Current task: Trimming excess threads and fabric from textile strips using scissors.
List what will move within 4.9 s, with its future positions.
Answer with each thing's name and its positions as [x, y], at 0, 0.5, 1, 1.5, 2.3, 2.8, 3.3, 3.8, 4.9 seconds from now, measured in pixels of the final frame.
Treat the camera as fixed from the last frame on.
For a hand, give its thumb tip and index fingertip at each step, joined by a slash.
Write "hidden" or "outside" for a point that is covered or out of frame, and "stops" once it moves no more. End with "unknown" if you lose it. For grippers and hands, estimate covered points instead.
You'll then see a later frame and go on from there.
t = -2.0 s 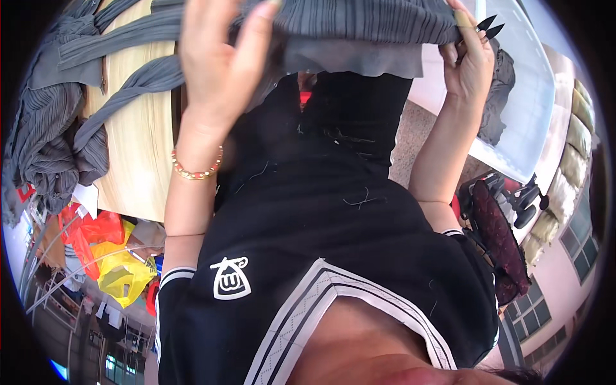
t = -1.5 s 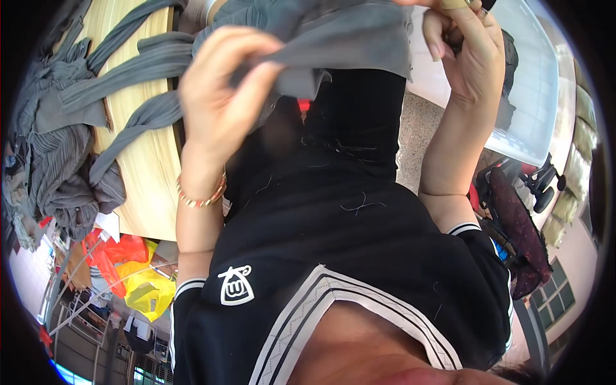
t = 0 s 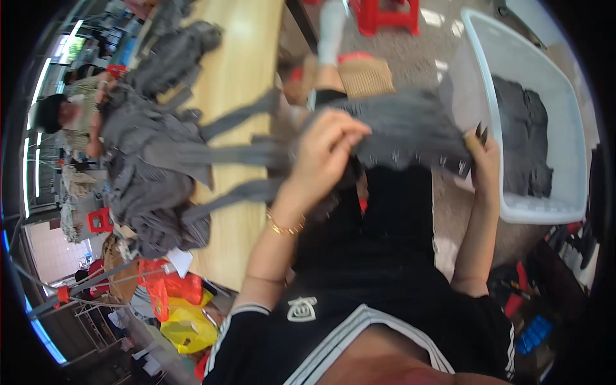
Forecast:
gray ribbed garment with metal hooks: [390, 130] [386, 151] [389, 158] [390, 160] [388, 163] [389, 159] [391, 152] [390, 156] [389, 165]
small black thread snips: [481, 138] [463, 137] [457, 182] [444, 188] [416, 184] [400, 177] [402, 172] [401, 177] [424, 178]
left hand: [354, 134]/[361, 131] [355, 132]/[364, 121] [374, 169]/[378, 158] [392, 168]/[386, 167] [379, 175]/[376, 174] [378, 158]/[380, 166] [380, 157]/[382, 164] [383, 165]/[380, 169] [392, 189]/[388, 185]
right hand: [464, 132]/[462, 137] [450, 139]/[448, 132] [436, 179]/[439, 164] [423, 185]/[425, 172] [406, 195]/[410, 172] [400, 187]/[399, 168] [401, 183]/[403, 166] [401, 183]/[398, 166] [423, 188]/[421, 167]

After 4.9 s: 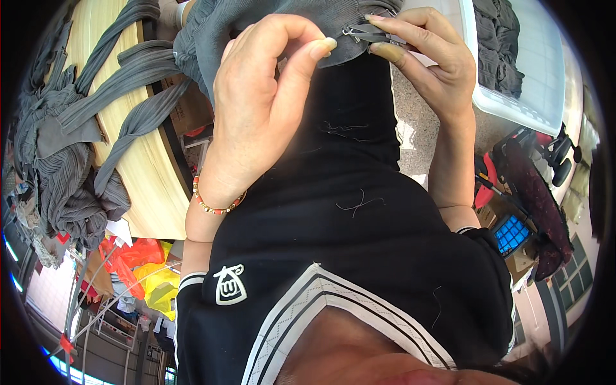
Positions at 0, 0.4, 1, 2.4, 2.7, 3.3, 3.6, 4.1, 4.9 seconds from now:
gray ribbed garment with metal hooks: [313, 12] [301, 12] [296, 14] [346, 8] [337, 11] [341, 11] [315, 13] outside outside
small black thread snips: [380, 37] [365, 38] [355, 36] [394, 44] [378, 43] [377, 43] [404, 4] outside outside
left hand: [324, 49]/[316, 44] [322, 57]/[315, 53] [323, 63]/[317, 53] [335, 33]/[333, 28] [330, 40]/[327, 38] [327, 45]/[335, 42] [273, 51]/[293, 30] [184, 46]/[194, 33] outside
right hand: [380, 51]/[373, 19] [366, 55]/[360, 20] [358, 48]/[352, 19] [383, 58]/[386, 27] [377, 59]/[376, 26] [378, 54]/[375, 27] [377, 2]/outside outside outside

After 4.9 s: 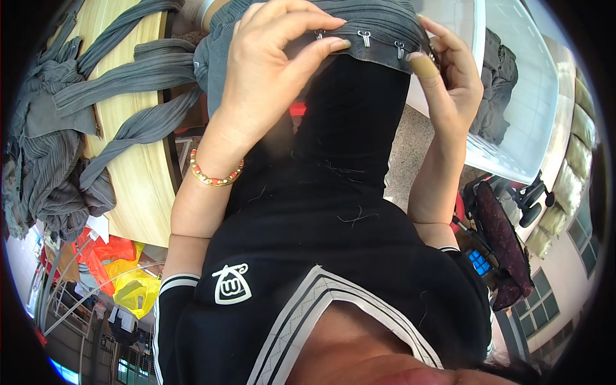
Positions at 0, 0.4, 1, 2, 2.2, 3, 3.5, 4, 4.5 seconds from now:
gray ribbed garment with metal hooks: [342, 15] [331, 17] [342, 22] [370, 17] [387, 19] [381, 23] [380, 22] [393, 25] [343, 24]
small black thread snips: [431, 50] [399, 46] [396, 51] [434, 56] [434, 64] [409, 50] [415, 54] [406, 49] [425, 69]
left hand: [329, 41]/[335, 23] [320, 38]/[328, 26] [336, 51]/[332, 45] [375, 66]/[359, 52] [373, 41]/[381, 22] [361, 28]/[361, 18] [367, 27]/[368, 22] [377, 40]/[375, 32] [312, 51]/[326, 44]
right hand: [409, 55]/[422, 21] [391, 63]/[400, 27] [389, 64]/[384, 27] [420, 67]/[428, 38] [416, 70]/[425, 41] [401, 66]/[403, 33] [404, 67]/[408, 36] [402, 62]/[401, 34] [394, 79]/[402, 54]

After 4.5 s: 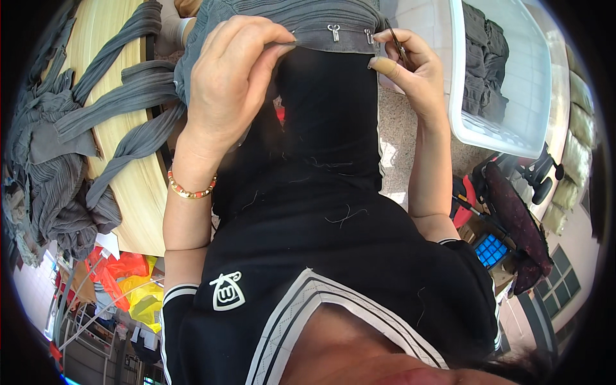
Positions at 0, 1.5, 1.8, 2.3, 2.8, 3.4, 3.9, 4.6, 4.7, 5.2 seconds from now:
gray ribbed garment with metal hooks: [303, 17] [318, 45] [300, 56] [307, 53] [305, 55] [355, 53] [356, 47] [346, 51] [346, 51] [288, 50]
small black thread snips: [399, 48] [397, 70] [367, 65] [354, 67] [349, 66] [408, 60] [396, 76] [401, 47] [401, 45] [417, 14]
left hand: [277, 48]/[286, 38] [305, 56]/[304, 45] [296, 64]/[283, 61] [297, 79]/[295, 73] [300, 86]/[298, 80] [358, 59]/[355, 45] [344, 58]/[349, 52] [332, 70]/[336, 53] [312, 66]/[318, 48] [252, 67]/[254, 59]
right hand: [370, 63]/[374, 37] [367, 73]/[372, 59] [355, 81]/[356, 47] [353, 79]/[344, 48] [350, 75]/[337, 52] [397, 72]/[403, 42] [380, 85]/[382, 55] [393, 62]/[394, 39] [391, 52]/[387, 33] [385, 16]/[382, 9]

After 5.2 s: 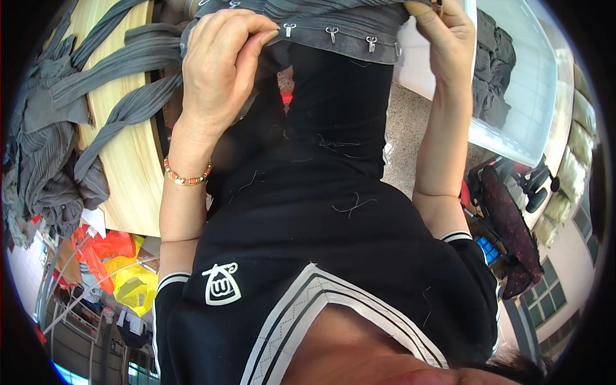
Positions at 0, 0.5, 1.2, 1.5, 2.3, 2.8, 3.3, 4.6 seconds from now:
gray ribbed garment with metal hooks: [308, 19] [287, 17] [313, 12] [316, 15] [311, 4] outside outside outside
small black thread snips: [438, 6] [426, 7] [407, 9] [387, 32] [366, 28] [420, 20] [411, 46] [408, 30]
left hand: [266, 34]/[270, 26] [256, 31]/[258, 16] [326, 16]/[318, 9] [325, 23]/[313, 16] [313, 36]/[308, 28] [337, 45]/[338, 19] [347, 28]/[350, 19] [344, 36]/[340, 22]
right hand: [406, 3]/outside outside [411, 26]/outside [381, 47]/[380, 12] [370, 40]/[355, 8] [413, 35]/[417, 5] [399, 56]/[400, 28] [391, 34]/[395, 12]

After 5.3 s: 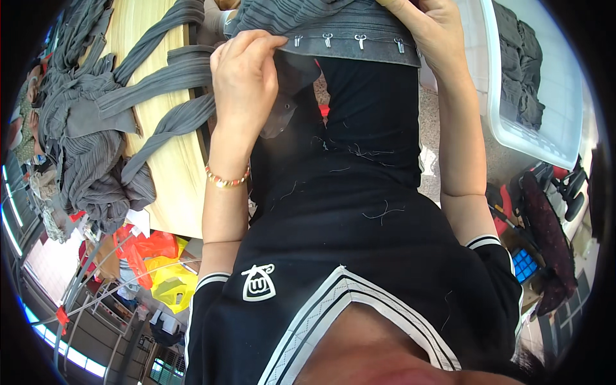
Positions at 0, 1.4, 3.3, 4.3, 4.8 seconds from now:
gray ribbed garment with metal hooks: [322, 21] [347, 22] [344, 20] [387, 28] [381, 29]
small black thread snips: hidden [400, 46] [441, 39] [423, 58] [417, 53]
left hand: [268, 50]/[280, 40] [347, 43]/[348, 37] [361, 67]/[367, 59] [379, 41]/[376, 36] [356, 33]/[360, 26]
right hand: outside [399, 59]/[385, 27] [425, 51]/[428, 20] [417, 67]/[414, 36] [411, 67]/[408, 39]

